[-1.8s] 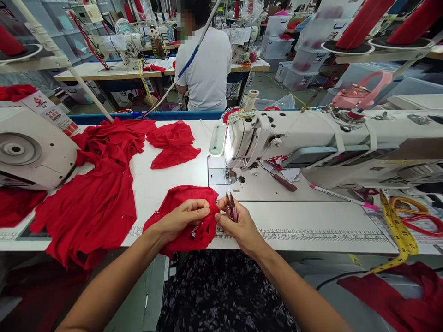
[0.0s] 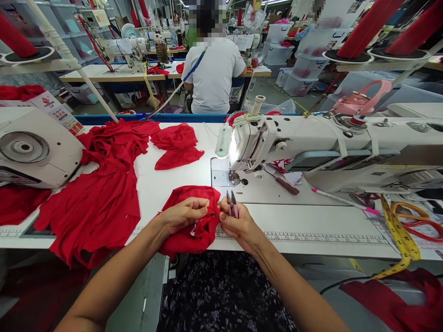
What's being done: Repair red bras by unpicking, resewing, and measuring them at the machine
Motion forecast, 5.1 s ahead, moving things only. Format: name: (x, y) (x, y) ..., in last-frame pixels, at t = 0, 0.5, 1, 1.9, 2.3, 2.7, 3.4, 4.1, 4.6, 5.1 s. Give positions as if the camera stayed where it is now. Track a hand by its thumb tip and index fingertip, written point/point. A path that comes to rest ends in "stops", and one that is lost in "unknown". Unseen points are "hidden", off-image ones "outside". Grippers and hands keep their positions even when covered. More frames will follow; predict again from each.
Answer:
red bra with lace trim: (190, 208) (183, 206) (176, 211) (189, 208) (190, 209) (191, 209) (191, 209) (193, 208) (192, 202) (194, 204)
pink thread snips: (233, 206) (235, 205) (224, 211) (225, 217) (240, 206) (232, 219) (232, 223) (241, 207) (238, 211) (240, 225)
left hand: (214, 209)/(208, 214) (208, 216)/(206, 219) (199, 224)/(197, 229) (216, 216)/(210, 217) (215, 216)/(210, 218) (216, 223)/(208, 224) (214, 217)/(205, 218) (213, 217)/(204, 218) (218, 216)/(213, 214) (214, 222)/(216, 228)
right hand: (218, 215)/(228, 211) (217, 210)/(225, 208) (210, 215)/(213, 219) (223, 215)/(216, 214) (229, 201)/(231, 210) (240, 216)/(237, 220) (229, 224)/(232, 234) (231, 208)/(229, 209) (233, 208)/(227, 209) (243, 218)/(230, 217)

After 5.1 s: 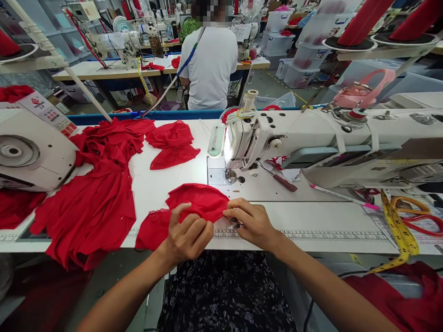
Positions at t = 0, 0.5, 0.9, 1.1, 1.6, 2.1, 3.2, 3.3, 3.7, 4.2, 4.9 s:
red bra with lace trim: (188, 205) (188, 205) (187, 206) (188, 206) (187, 207) (192, 205) (191, 211) (190, 211) (197, 223) (196, 208) (191, 205)
pink thread snips: (235, 224) (228, 228) (236, 215) (234, 218) (234, 215) (237, 206) (225, 212) (223, 211) (237, 214) (235, 216) (243, 220)
left hand: (209, 223)/(211, 228) (210, 229)/(213, 232) (208, 224)/(213, 228) (211, 220)/(214, 221) (217, 220)/(220, 223) (220, 211)/(218, 220) (214, 203)/(215, 208) (215, 205)/(215, 210) (210, 199)/(210, 203) (231, 227)/(226, 224) (221, 216)/(220, 220)
right hand: (239, 217)/(225, 217) (227, 226)/(216, 226) (221, 220)/(225, 226) (218, 219)/(224, 225) (221, 215)/(227, 222) (226, 207)/(227, 205) (224, 211)/(227, 217) (220, 211)/(224, 216) (226, 230)/(222, 202) (237, 219)/(227, 199) (228, 216)/(230, 223)

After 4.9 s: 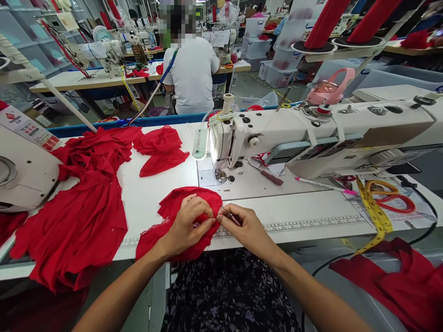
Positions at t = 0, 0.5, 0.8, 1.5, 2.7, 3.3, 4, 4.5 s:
right hand: (218, 215)/(221, 223) (220, 222)/(222, 224) (220, 217)/(222, 223) (219, 210)/(222, 219) (227, 225)/(233, 234) (230, 225)/(233, 234) (222, 218)/(227, 224) (224, 217)/(230, 223)

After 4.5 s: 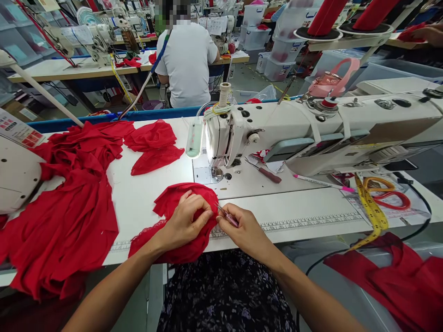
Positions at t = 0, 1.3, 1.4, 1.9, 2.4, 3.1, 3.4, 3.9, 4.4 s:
red bra with lace trim: (177, 207) (178, 208) (178, 208) (178, 207) (174, 211) (172, 255) (189, 209) (192, 208) (189, 210)
pink thread snips: (228, 217) (224, 219) (229, 217) (227, 217) (227, 208) (227, 239) (230, 215) (265, 196) (271, 198)
left hand: (210, 209)/(207, 218) (212, 211)/(209, 219) (212, 211)/(209, 219) (210, 207)/(206, 217) (215, 218)/(209, 213) (176, 210)/(175, 210) (176, 185)/(184, 188) (200, 221)/(207, 227) (202, 219)/(206, 220)
right hand: (220, 218)/(226, 224) (223, 221)/(231, 230) (223, 219)/(230, 226) (219, 220)/(225, 226) (219, 208)/(215, 210) (202, 228)/(207, 234) (217, 205)/(215, 205) (257, 200)/(260, 190) (218, 215)/(214, 216)

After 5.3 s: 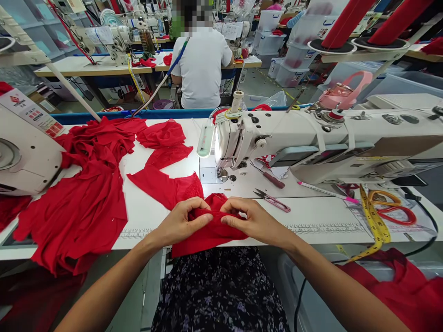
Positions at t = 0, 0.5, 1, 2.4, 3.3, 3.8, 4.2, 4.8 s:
red bra with lace trim: (194, 208) (197, 205) (198, 203) (199, 204) (202, 202) (201, 201) (196, 198) (196, 198)
left hand: (213, 214)/(210, 217) (206, 216)/(211, 224) (207, 218)/(212, 226) (203, 219)/(209, 225) (201, 204)/(198, 206) (197, 203)/(193, 207) (219, 206)/(223, 191) (247, 183)/(247, 189)
right hand: (222, 216)/(226, 221) (239, 217)/(233, 223) (237, 218)/(232, 224) (252, 198)/(252, 208) (316, 192)/(317, 193) (345, 191)/(345, 195) (341, 181)/(341, 188) (283, 203)/(278, 195)

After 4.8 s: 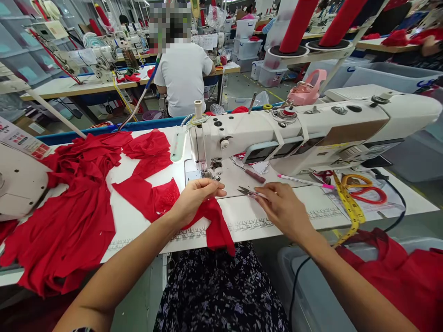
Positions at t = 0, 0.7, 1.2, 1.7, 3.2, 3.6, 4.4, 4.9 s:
red bra with lace trim: (174, 202) (174, 202) (174, 202) (182, 216) (190, 218) (188, 217) stops
pink thread snips: (253, 194) (228, 200) (252, 185) (259, 187) stops
left hand: (220, 182)/(223, 188) (225, 182)/(228, 186) (192, 329)/(207, 309) (195, 210)/(199, 214) (204, 224)/(204, 228) (206, 222)/(201, 225) (204, 213)/(201, 219) (201, 214)/(206, 217)
right hand: (260, 197)/(256, 190) (225, 203)/(230, 213) (248, 190)/(248, 185) (225, 211)/(217, 204) (218, 214)/(216, 225) (210, 221)/(213, 230) stops

